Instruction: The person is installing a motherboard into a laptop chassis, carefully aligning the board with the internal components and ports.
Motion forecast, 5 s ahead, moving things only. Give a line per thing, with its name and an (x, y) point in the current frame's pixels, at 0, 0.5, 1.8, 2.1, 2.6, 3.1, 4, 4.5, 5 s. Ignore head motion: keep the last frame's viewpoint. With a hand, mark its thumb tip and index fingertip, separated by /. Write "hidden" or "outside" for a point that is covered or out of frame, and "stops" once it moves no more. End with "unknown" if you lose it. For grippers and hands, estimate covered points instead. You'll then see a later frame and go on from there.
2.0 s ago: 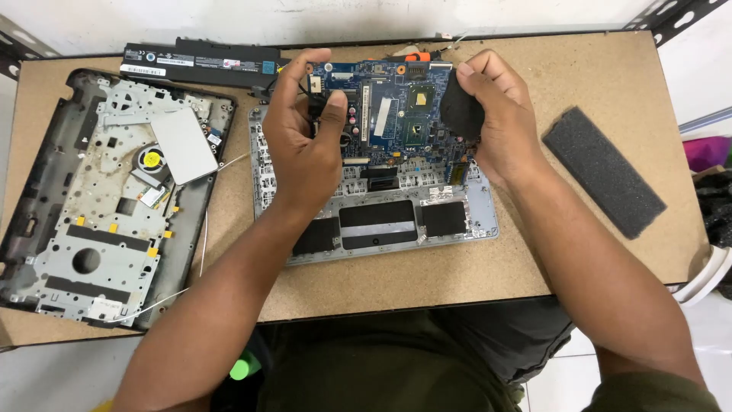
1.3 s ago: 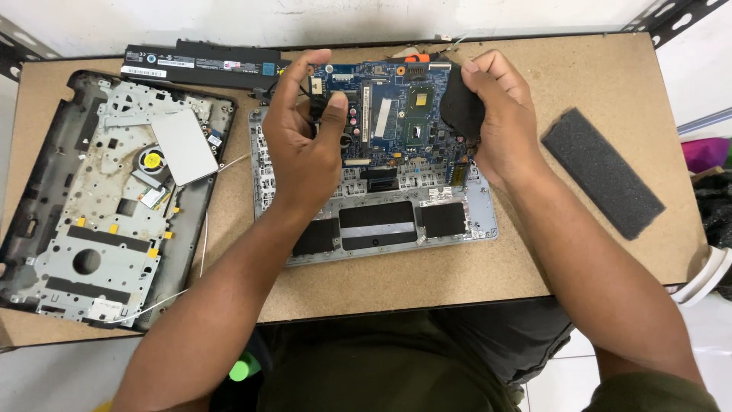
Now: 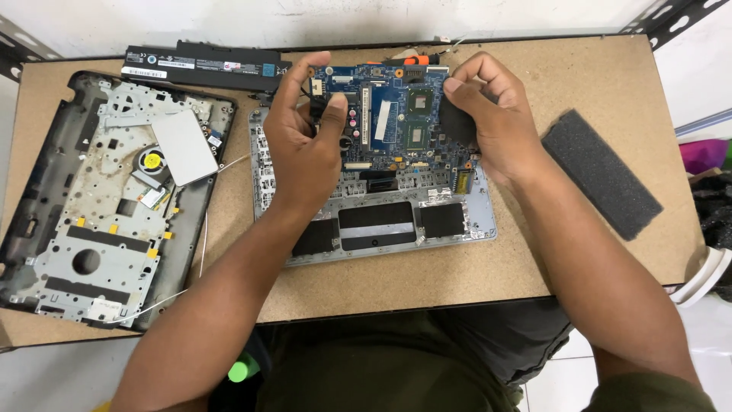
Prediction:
blue laptop motherboard: (385, 120) (380, 112) (378, 113) (376, 111) (376, 112) (376, 114) (373, 113) (373, 109) (378, 116)
black cloth: (457, 116) (451, 95) (445, 101) (477, 76) (419, 102) (439, 101) (437, 143) (439, 136) (432, 115)
left hand: (342, 94)/(328, 60) (333, 89)/(319, 52) (331, 88)/(317, 57) (328, 88)/(316, 57) (329, 87)/(317, 58) (330, 87)/(317, 58) (328, 88)/(317, 60) (325, 86)/(311, 59) (334, 91)/(322, 63)
right hand: (449, 84)/(457, 91) (461, 70)/(468, 85) (426, 116)/(451, 108) (473, 76)/(494, 80) (409, 123)/(416, 105) (437, 112)/(443, 91) (414, 135)/(401, 129) (419, 129)/(410, 118) (409, 119)/(421, 97)

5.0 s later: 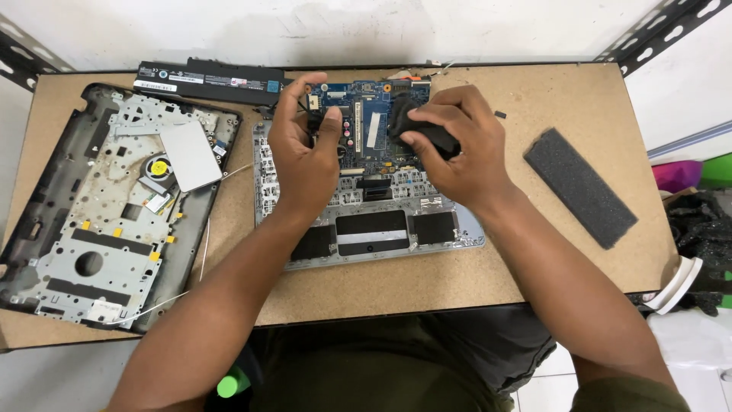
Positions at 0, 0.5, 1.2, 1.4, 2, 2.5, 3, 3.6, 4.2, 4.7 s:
black cloth: (426, 129) (434, 123) (441, 124) (440, 126) (447, 126) (438, 130) (441, 129) (443, 131) (435, 135) (441, 136)
right hand: (405, 132)/(416, 113) (412, 123)/(431, 92) (415, 123)/(440, 102) (412, 127)/(433, 106) (425, 115)/(439, 115) (416, 126)/(432, 111) (422, 118)/(432, 110) (427, 116)/(435, 113) (405, 139)/(419, 116) (414, 127)/(418, 123)

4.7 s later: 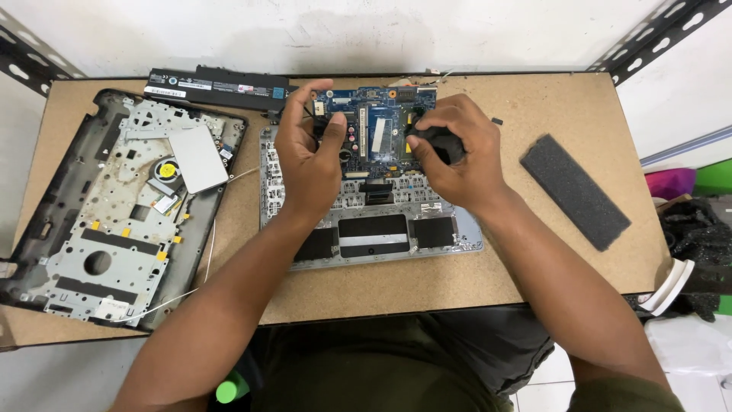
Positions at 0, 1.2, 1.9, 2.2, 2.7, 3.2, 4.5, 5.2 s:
blue laptop motherboard: (382, 134) (382, 111) (396, 140) (402, 142) (407, 147) (406, 150) (401, 161) (402, 170)
black cloth: (440, 141) (451, 127) (446, 138) (449, 156) (452, 154) (453, 153) (449, 159) (447, 162)
left hand: (338, 113)/(332, 83) (366, 139)/(368, 141) (368, 129)/(374, 123) (370, 127)/(377, 127) (363, 124)/(365, 149) (364, 131)/(362, 153) (373, 132)/(362, 156) (360, 123)/(352, 167)
right hand: (415, 132)/(419, 128) (426, 108)/(436, 105) (452, 100)/(430, 101) (433, 111)/(420, 120) (443, 108)/(434, 120) (442, 109)/(435, 123) (419, 117)/(417, 133) (410, 126)/(408, 140)

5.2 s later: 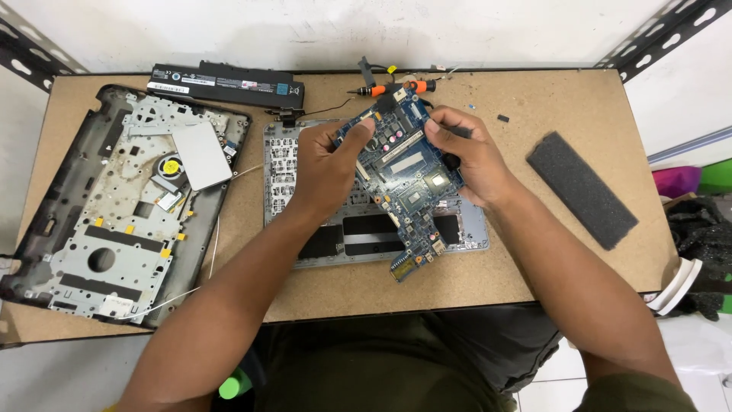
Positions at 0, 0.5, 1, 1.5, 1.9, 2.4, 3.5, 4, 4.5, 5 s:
blue laptop motherboard: (407, 167) (405, 171) (405, 174) (406, 173) (398, 168) (405, 154) (399, 154) (398, 146) (397, 164) (391, 164)
left hand: (365, 119)/(356, 164) (370, 120)/(354, 161) (365, 128)/(355, 160) (365, 131)/(356, 162) (359, 124)/(351, 153) (390, 132)/(390, 124) (383, 134)/(383, 118) (385, 137)/(381, 126) (391, 146)/(389, 137) (387, 143)/(389, 128)
right hand: (415, 122)/(414, 137) (413, 128)/(410, 141) (410, 132)/(409, 145) (414, 131)/(411, 143) (415, 134)/(409, 139) (435, 116)/(419, 117) (423, 128)/(412, 122) (430, 116)/(417, 117) (436, 110)/(433, 126) (428, 125)/(427, 127)

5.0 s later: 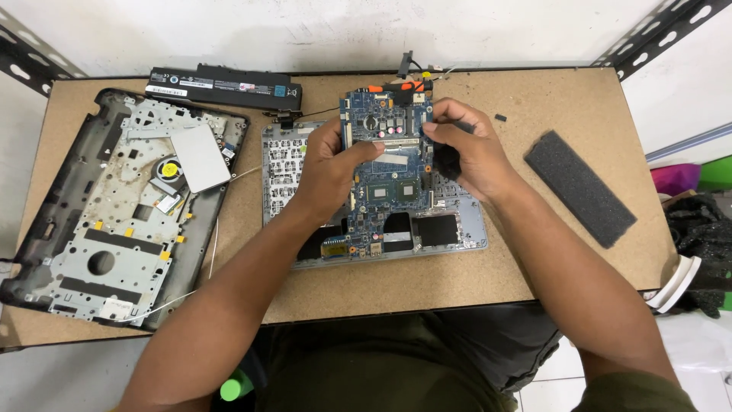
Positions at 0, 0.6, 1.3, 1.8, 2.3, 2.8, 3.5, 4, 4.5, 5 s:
left hand: (385, 143)/(387, 128) (383, 146)/(385, 132) (382, 145)/(385, 133) (387, 146)/(389, 130) (384, 149)/(387, 136) (385, 149)/(388, 136) (373, 140)/(369, 135) (375, 138)/(366, 142) (374, 140)/(357, 144) (374, 133)/(362, 142)
right hand: (426, 125)/(425, 127) (425, 134)/(420, 128) (425, 136)/(418, 129) (424, 131)/(421, 133) (423, 133)/(416, 136) (432, 124)/(427, 131) (422, 139)/(412, 137) (419, 147)/(411, 140) (416, 149)/(412, 142) (416, 143)/(408, 137)

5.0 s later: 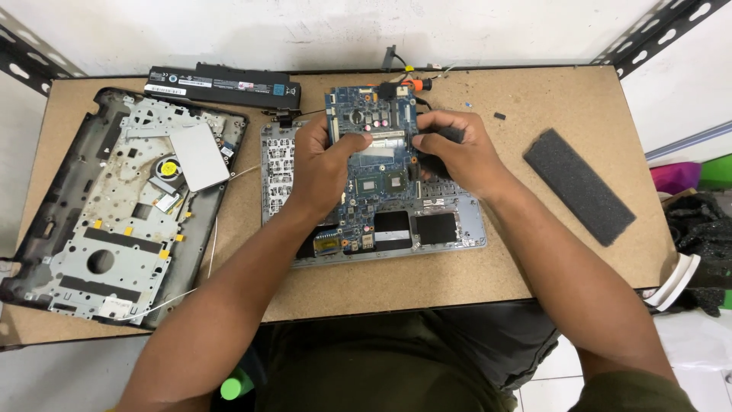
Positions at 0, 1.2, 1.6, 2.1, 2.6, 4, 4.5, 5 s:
blue laptop motherboard: (376, 157) (369, 132) stops
black cloth: (435, 159) (444, 122) (410, 157) (410, 159) (411, 147) (439, 129) (404, 158) (406, 155)
left hand: (372, 131)/(360, 140) (352, 121)/(334, 84) (356, 121)/(342, 86) (349, 117)/(333, 78) (355, 120)/(331, 76) (351, 121)/(335, 83) (352, 123)/(348, 93) (354, 121)/(344, 89)
right hand: (415, 141)/(406, 135) (428, 120)/(431, 101) (387, 154)/(384, 138) (386, 152)/(380, 142) (392, 141)/(392, 125) (422, 125)/(425, 109) (385, 151)/(379, 140) (391, 145)/(385, 136)

